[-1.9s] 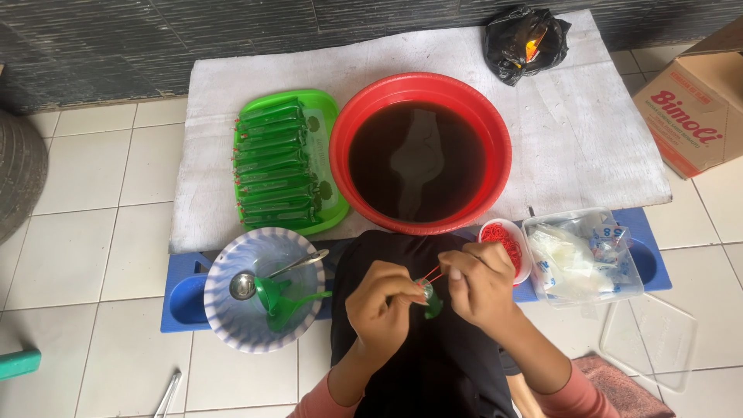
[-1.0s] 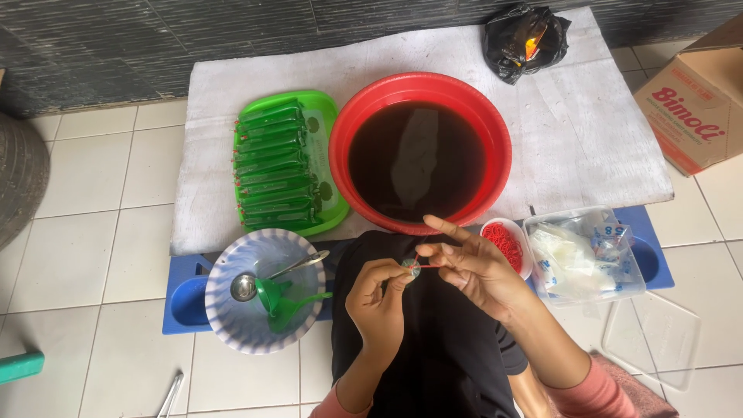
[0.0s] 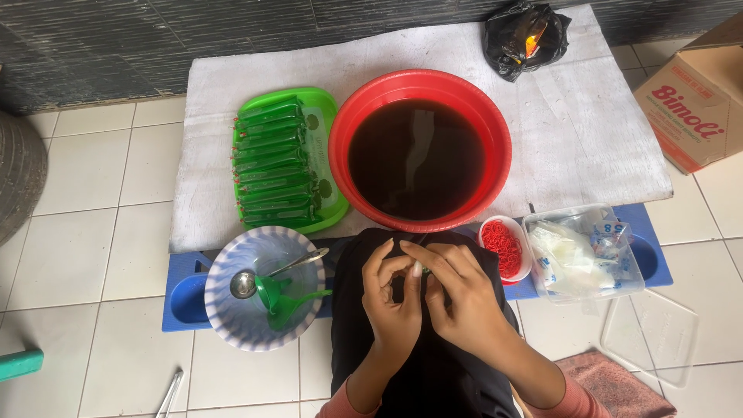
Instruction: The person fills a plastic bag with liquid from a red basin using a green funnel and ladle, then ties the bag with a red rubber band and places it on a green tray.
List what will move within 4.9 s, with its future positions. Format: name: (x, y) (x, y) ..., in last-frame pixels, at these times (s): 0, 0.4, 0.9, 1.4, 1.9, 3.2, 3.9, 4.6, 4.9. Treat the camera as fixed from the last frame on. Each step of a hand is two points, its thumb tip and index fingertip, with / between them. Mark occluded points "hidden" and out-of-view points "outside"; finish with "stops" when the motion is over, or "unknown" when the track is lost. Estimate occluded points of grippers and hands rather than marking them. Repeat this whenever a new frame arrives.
filled green plastic tube bag: (419, 271) (415, 279) (349, 259) (283, 200) (270, 184) hidden hidden hidden hidden
red rubber band: (418, 262) (415, 266) (314, 250) hidden hidden hidden hidden hidden hidden
clear plastic tube bag: hidden hidden hidden hidden hidden hidden (574, 265) (559, 270) (431, 264)
left hand: (416, 268)/(394, 245) (403, 268)/(380, 246) (300, 252)/(295, 238) (245, 222)/(241, 216) (241, 196)/(245, 188) (509, 226)/(517, 210) (566, 272)/(578, 258) (566, 283)/(552, 286) (468, 263)/(460, 282)
right hand: (438, 280)/(407, 248) (428, 279)/(412, 240) (373, 280)/(363, 262) (315, 192)/(317, 180) (299, 196)/(293, 170) (514, 231)/(517, 218) (581, 262)/(584, 262) (582, 264)/(585, 251) (431, 273)/(430, 267)

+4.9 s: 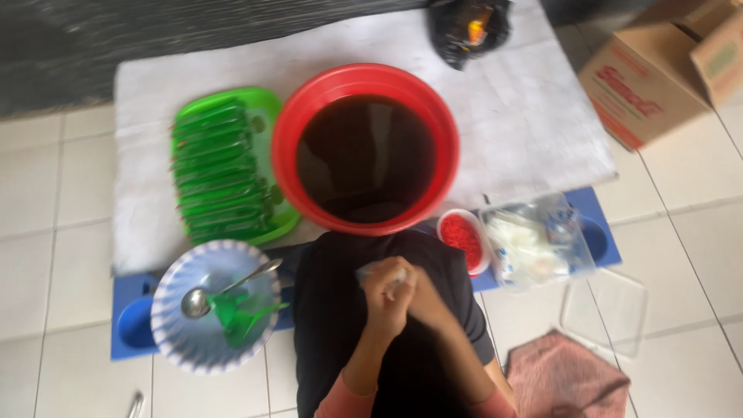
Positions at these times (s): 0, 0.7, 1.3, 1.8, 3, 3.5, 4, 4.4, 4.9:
clear plastic tube bag: (381, 274) (154, 325) (200, 292) (209, 291) (228, 313) (191, 342) (164, 332) (269, 234) (325, 209)
green funnel: (225, 309) (236, 327) (230, 235) (221, 243) (212, 271) (147, 315) (105, 310) (241, 202) (306, 173)
green plastic ladle: (245, 323) (245, 323) (245, 323) (245, 323) (245, 323) (247, 318) (218, 282) (348, 123) (368, 148)
left hand: (416, 272)/(409, 292) (146, 326)/(114, 319) (198, 293)/(204, 285) (203, 289)/(208, 280) (217, 294)/(211, 284) (174, 326)/(123, 326) (141, 318)/(44, 340) (260, 220)/(191, 215) (311, 198)/(264, 185)
right hand: (384, 281)/(383, 275) (240, 308)/(238, 314) (247, 248)/(249, 246) (239, 255)/(240, 254) (227, 274)/(227, 274) (275, 312)/(275, 296) (275, 275)/(261, 267) (401, 132)/(394, 126) (408, 145)/(404, 144)

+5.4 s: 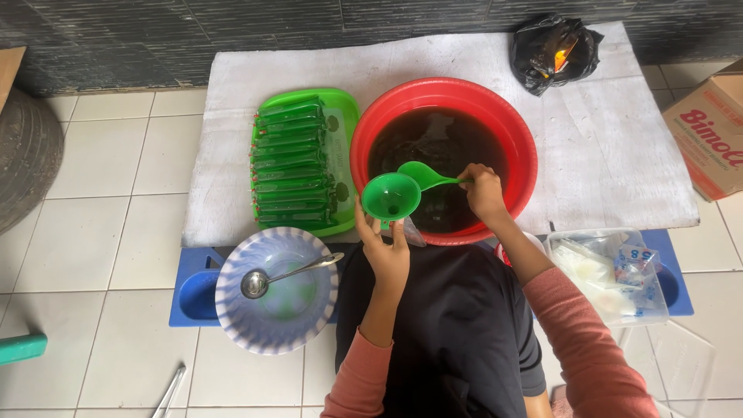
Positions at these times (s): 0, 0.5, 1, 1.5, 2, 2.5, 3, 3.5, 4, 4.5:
clear plastic tube bag: (411, 233) (414, 236) (418, 237) (420, 237) (420, 221) (418, 185) (403, 153) (407, 164) (401, 166) (408, 169)
green funnel: (390, 197) (392, 197) (403, 197) (409, 199) (417, 174) (429, 129) (392, 112) (397, 116) (394, 118) (408, 117)
green plastic ladle: (425, 178) (434, 155) (436, 157) (425, 179) (437, 142) (492, 112) (458, 142) (433, 190) (459, 174) (488, 138)
left hand: (399, 219)/(356, 199) (401, 218)/(356, 197) (407, 222)/(364, 197) (409, 221)/(364, 197) (411, 194)/(356, 165) (424, 144)/(392, 94) (396, 133)/(335, 112) (401, 133)/(337, 110) (395, 134)/(332, 108) (409, 138)/(344, 113)
right hand: (463, 183)/(462, 183) (480, 162)/(480, 160) (496, 159)/(495, 157) (487, 171)/(485, 173) (527, 136)/(521, 143) (551, 123)/(548, 123) (500, 154)/(497, 151) (472, 184)/(473, 184) (507, 166)/(505, 164) (551, 124)/(545, 117)

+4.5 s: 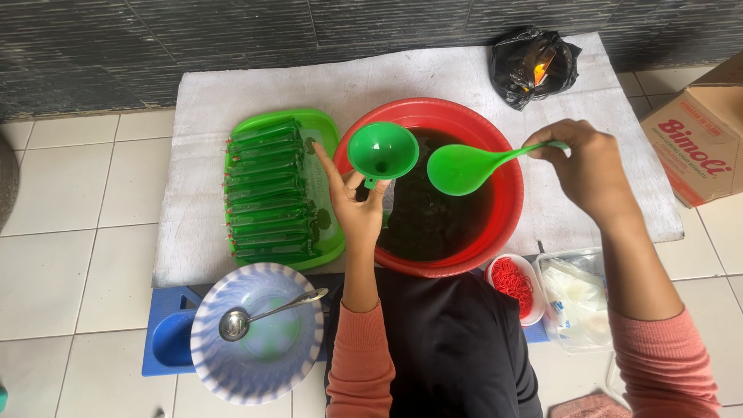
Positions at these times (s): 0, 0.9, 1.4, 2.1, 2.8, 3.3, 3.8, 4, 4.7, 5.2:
clear plastic tube bag: (387, 207) (397, 216) (400, 217) (399, 217) (396, 216) stops
green funnel: (383, 152) (398, 170) (405, 173) (404, 171) (400, 167) (401, 164) (397, 161) (393, 160) stops
green plastic ladle: (469, 167) (445, 142) (437, 127) (430, 108) (450, 120) (429, 201) (447, 165) (459, 141) (433, 133) (438, 122)
left hand: (386, 174)/(314, 150) (401, 187)/(334, 149) (403, 187)/(334, 149) (401, 188)/(332, 148) (399, 188)/(333, 149) (399, 187)/(335, 147) (400, 186)/(334, 147) (395, 182)/(328, 150) stops
right hand: (533, 152)/(527, 146) (531, 121)/(521, 112) (523, 111)/(517, 102) (551, 86)/(531, 94) (515, 139)/(509, 136) (470, 204)/(467, 202) (494, 169)/(493, 165) (525, 143)/(520, 138) (524, 124)/(514, 120) (520, 131)/(513, 126)

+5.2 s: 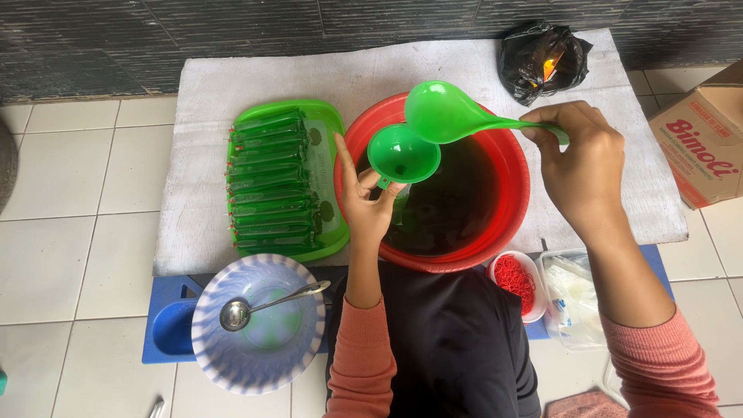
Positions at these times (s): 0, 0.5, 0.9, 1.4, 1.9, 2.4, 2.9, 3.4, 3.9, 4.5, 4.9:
clear plastic tube bag: (399, 206) (398, 205) (399, 205) (400, 209) (275, 347) (233, 383) (237, 373) (238, 365) (362, 285) (418, 231) (415, 236)
green funnel: (403, 156) (404, 155) (403, 156) (398, 153) (281, 236) (224, 318) (247, 311) (287, 320) (250, 342) stops
green plastic ladle: (450, 115) (453, 176) (457, 183) (457, 193) (330, 254) (282, 335) stops
left hand: (402, 177)/(334, 142) (403, 178)/(339, 141) (402, 178)/(338, 141) (397, 177)/(329, 144) (273, 296)/(128, 269) (221, 364)/(118, 366) (234, 357)/(170, 348) (240, 352)/(181, 344) (360, 274)/(316, 243) (421, 222)/(400, 176) (423, 231)/(396, 177)
right hand: (533, 127)/(527, 122) (503, 186)/(500, 180) (503, 182)/(499, 183) (501, 205)/(496, 206) (349, 256)/(344, 253) (266, 340)/(255, 321) (258, 333)/(263, 330) (297, 332)/(289, 324) (357, 291)/(352, 272) (386, 242)/(394, 226) (389, 248)/(397, 225)

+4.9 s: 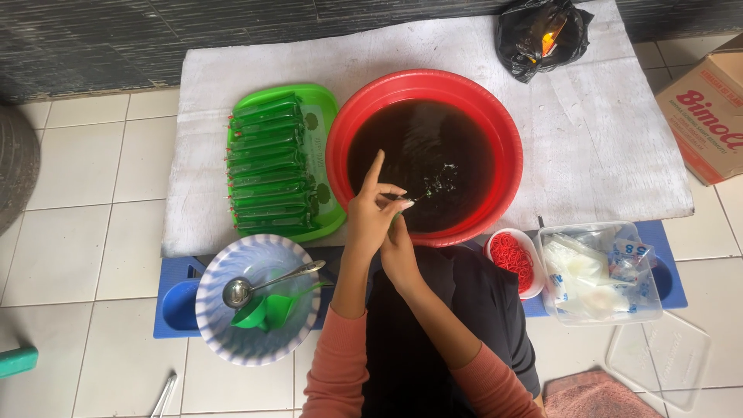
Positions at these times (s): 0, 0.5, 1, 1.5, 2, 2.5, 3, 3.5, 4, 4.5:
clear plastic tube bag: (401, 209) (382, 258) (406, 364) (395, 362) (424, 372) (411, 327) (408, 340) (427, 353) (465, 324) (514, 273)
left hand: (408, 204)/(380, 150) (392, 244)/(342, 194) (419, 350)/(416, 271) (435, 340)/(423, 349) (441, 329)/(441, 325) (421, 312)/(416, 323) (419, 311)/(420, 329) (418, 310)/(419, 328) (505, 308)/(489, 317) (533, 272)/(508, 277)
right hand: (374, 221)/(384, 199) (402, 258)/(395, 230) (405, 334)/(414, 328) (418, 345)/(398, 338) (428, 315)/(407, 302) (418, 334)/(408, 324) (432, 342)/(401, 333) (426, 342)/(422, 367) (489, 287)/(507, 279) (510, 252)/(508, 248)

